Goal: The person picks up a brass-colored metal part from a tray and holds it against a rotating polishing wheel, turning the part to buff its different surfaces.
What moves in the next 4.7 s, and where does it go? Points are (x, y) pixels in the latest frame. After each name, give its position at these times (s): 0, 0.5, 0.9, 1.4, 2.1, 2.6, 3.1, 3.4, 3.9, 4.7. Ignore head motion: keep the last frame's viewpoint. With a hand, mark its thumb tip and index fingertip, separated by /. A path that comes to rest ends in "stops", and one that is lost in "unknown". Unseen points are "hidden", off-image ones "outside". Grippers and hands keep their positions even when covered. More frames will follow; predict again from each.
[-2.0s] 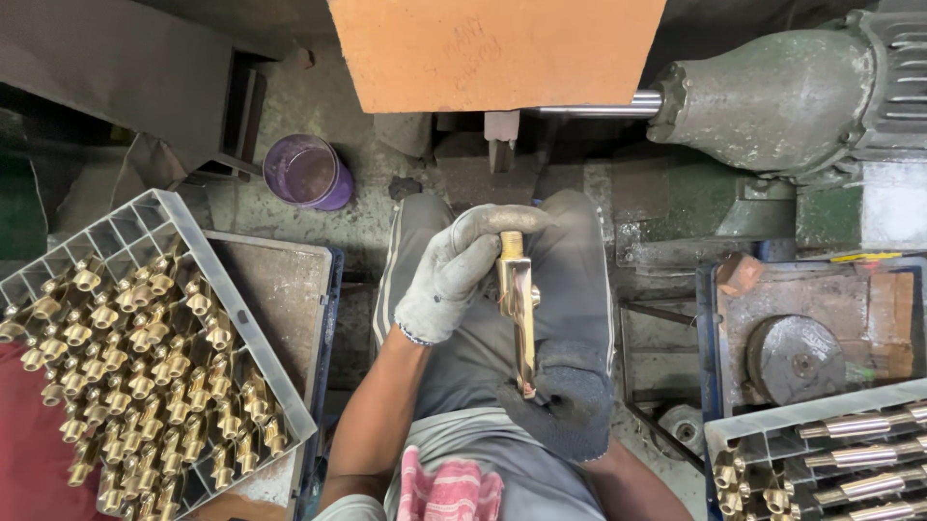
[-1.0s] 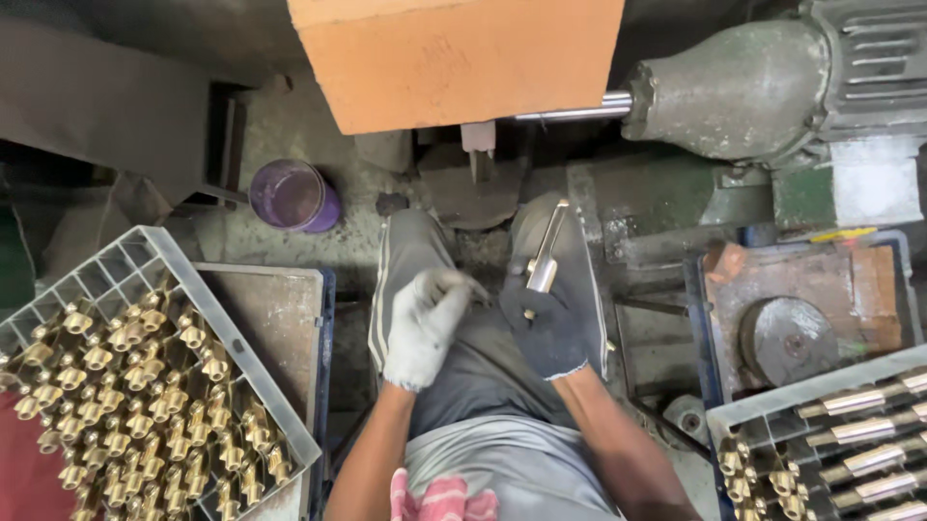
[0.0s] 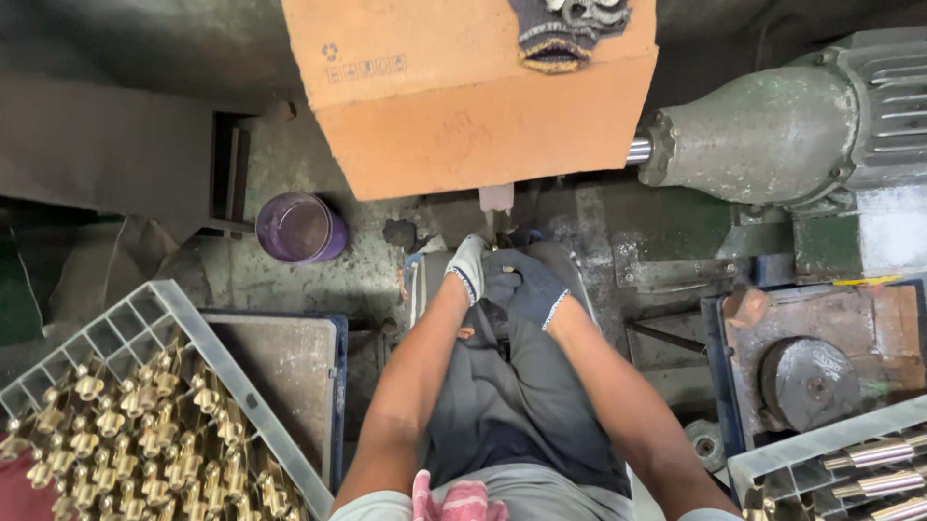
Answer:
brass metal part: (495, 249) (496, 238) (494, 238) (495, 239) (495, 241) (496, 239) (482, 276) (506, 391) (513, 423) (501, 399)
left hand: (489, 239)/(507, 248) (492, 231)/(502, 233) (492, 229)/(503, 229) (491, 229)/(502, 230) (488, 226)/(500, 228) (489, 224)/(501, 228) (463, 244)/(483, 248) (461, 349)/(504, 339) (478, 425)/(523, 381) (469, 370)/(508, 348)
right hand: (500, 257)/(508, 263) (498, 246)/(495, 249) (498, 237)/(497, 242) (499, 238)/(504, 243) (496, 240)/(503, 248) (498, 238)/(506, 246) (497, 342)/(485, 329) (526, 454)/(498, 406) (540, 393)/(504, 382) (516, 412)/(496, 404)

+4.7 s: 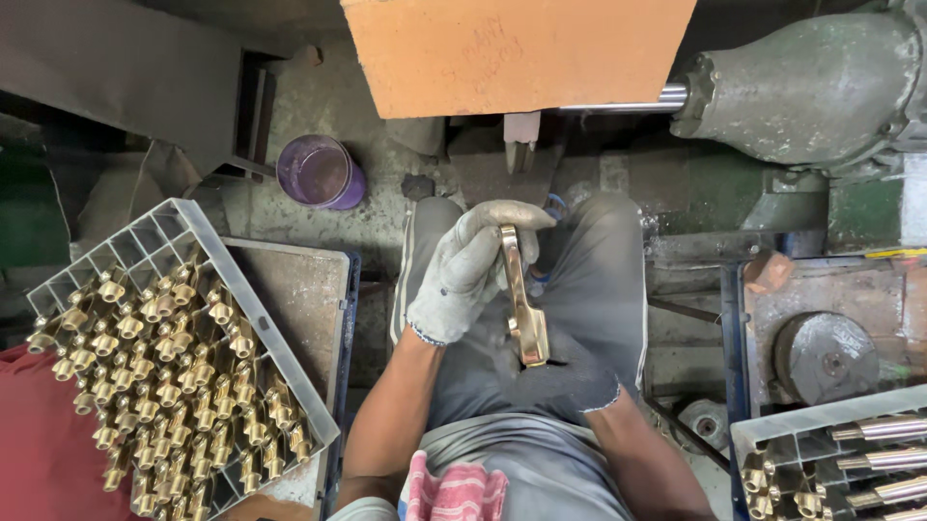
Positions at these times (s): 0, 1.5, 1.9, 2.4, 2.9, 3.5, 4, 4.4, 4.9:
brass metal part: (520, 298) (517, 196) (515, 195) (515, 198) (516, 183) (514, 269) (521, 288) (522, 292) (531, 288)
left hand: (497, 229)/(536, 220) (512, 188)/(525, 188) (511, 188)/(524, 187) (509, 186)/(521, 186) (497, 168)/(513, 172) (490, 207)/(521, 188) (488, 232)/(522, 214) (487, 232)/(525, 216) (502, 232)/(535, 213)
right hand: (531, 329)/(510, 325) (517, 172)/(522, 187) (519, 177)/(524, 194) (519, 175)/(523, 188) (515, 173)/(528, 193) (524, 328)/(496, 304) (544, 351)/(516, 304) (542, 358)/(510, 320) (552, 312)/(526, 298)

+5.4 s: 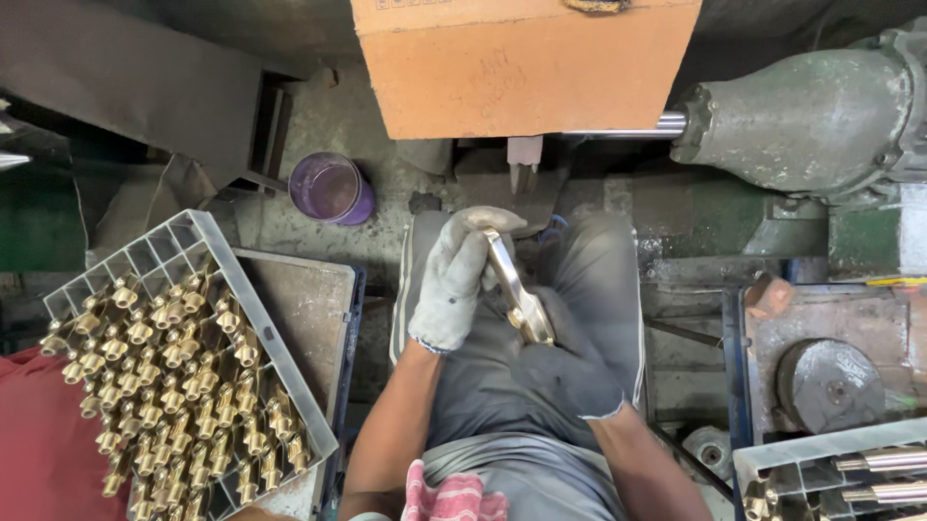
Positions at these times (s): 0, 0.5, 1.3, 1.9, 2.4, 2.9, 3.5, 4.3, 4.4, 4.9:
brass metal part: (517, 291) (530, 233) (525, 198) (520, 196) (536, 259) (547, 305) (560, 302) (556, 297) (556, 296) (552, 285)
left hand: (488, 234)/(513, 227) (487, 208)/(504, 207) (493, 185)/(499, 184) (488, 181)/(493, 183) (474, 266)/(490, 251) (480, 317)/(492, 297) (491, 310)/(503, 286) (493, 292)/(507, 269) (493, 291)/(506, 268) (506, 248)/(531, 228)
right hand: (527, 358)/(512, 307) (536, 243)/(538, 228) (530, 201)/(544, 207) (522, 198)/(524, 202) (557, 282)/(567, 250) (568, 328)/(590, 286) (580, 320)/(589, 280) (572, 321)/(583, 279) (572, 320)/(583, 280) (544, 301)/(558, 271)

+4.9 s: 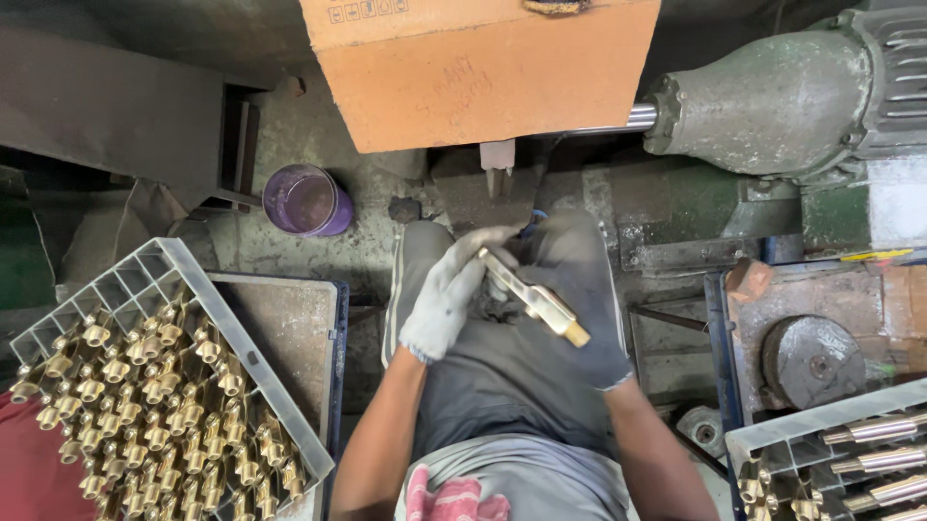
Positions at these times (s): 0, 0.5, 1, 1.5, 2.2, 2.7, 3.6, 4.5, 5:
brass metal part: (532, 295) (505, 211) (503, 212) (501, 210) (502, 210) (484, 242) (519, 344) (524, 347) (516, 310)
left hand: (481, 262)/(506, 238) (494, 200)/(513, 202) (493, 196)/(514, 195) (496, 199)/(510, 194) (496, 199)/(509, 196) (443, 208)/(460, 194) (453, 324)/(469, 281) (456, 323)/(462, 295) (465, 283)/(483, 251)
right hand: (525, 312)/(536, 281) (496, 208)/(506, 208) (489, 205)/(497, 207) (485, 201)/(503, 204) (485, 203)/(504, 209) (476, 264)/(485, 240) (514, 373)/(515, 317) (530, 359)/(529, 321) (506, 330)/(517, 292)

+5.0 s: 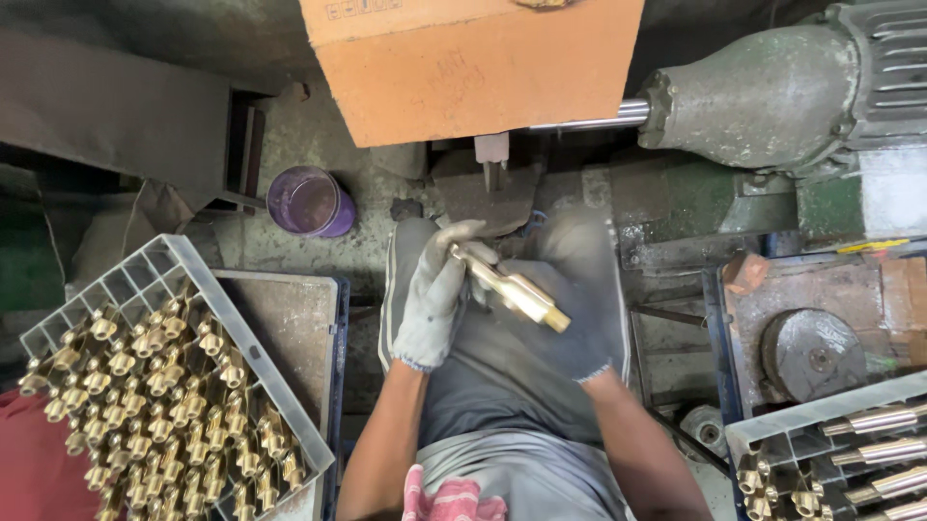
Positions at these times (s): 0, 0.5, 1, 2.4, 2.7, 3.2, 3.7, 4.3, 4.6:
brass metal part: (510, 288) (497, 210) (496, 205) (513, 313) (520, 316) (514, 252) (501, 202) stops
left hand: (460, 261)/(478, 232) (463, 189)/(478, 200) (461, 183)/(468, 186) (445, 299)/(455, 281) (451, 304)/(462, 285) (466, 242)/(477, 238) (477, 220)/(485, 210) (479, 215)/(484, 209) (480, 213)/(484, 206)
right hand: (501, 309)/(511, 270) (475, 211)/(477, 202) (477, 205)/(483, 206) (511, 323)/(505, 287) (517, 336)/(511, 291) (510, 273)/(512, 245) (508, 205)/(503, 208) stops

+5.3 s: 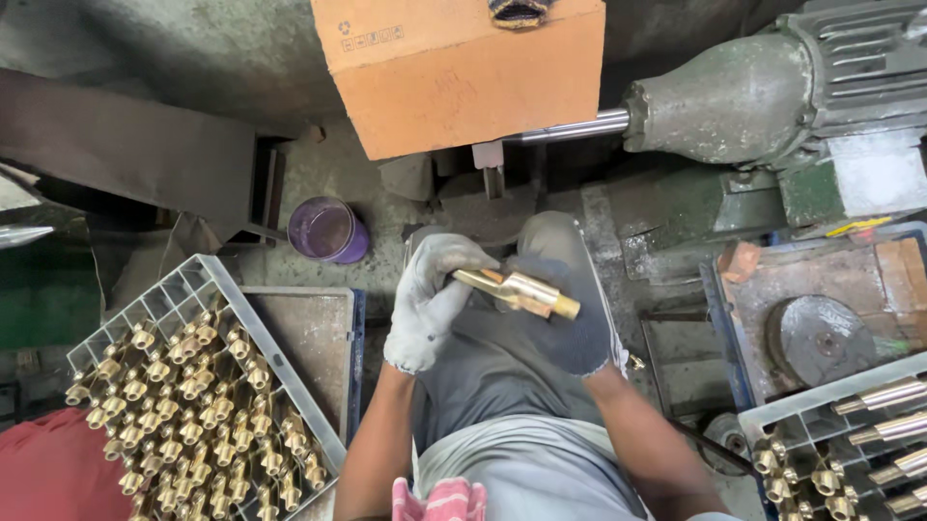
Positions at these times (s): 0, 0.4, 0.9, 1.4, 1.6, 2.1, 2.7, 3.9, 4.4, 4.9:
brass metal part: (514, 291) (525, 294) (502, 275) (505, 229) (505, 216) (504, 215) (500, 201) (497, 289) (498, 298) (503, 294)
left hand: (474, 279)/(483, 266) (480, 281)/(481, 268) (457, 239)/(470, 207) (489, 206)/(490, 216) (489, 205)/(499, 210) (485, 207)/(500, 207) (479, 193)/(491, 192) (437, 275)/(449, 271) (435, 274)/(453, 257) (426, 277)/(456, 256)
right hand: (519, 309)/(522, 273) (524, 315)/(532, 277) (501, 308)/(514, 258) (486, 229)/(497, 230) (492, 213)/(500, 210) (487, 203)/(503, 207) (479, 201)/(494, 207) (497, 310)/(493, 282) (502, 323)/(498, 284) (505, 314)/(503, 281)

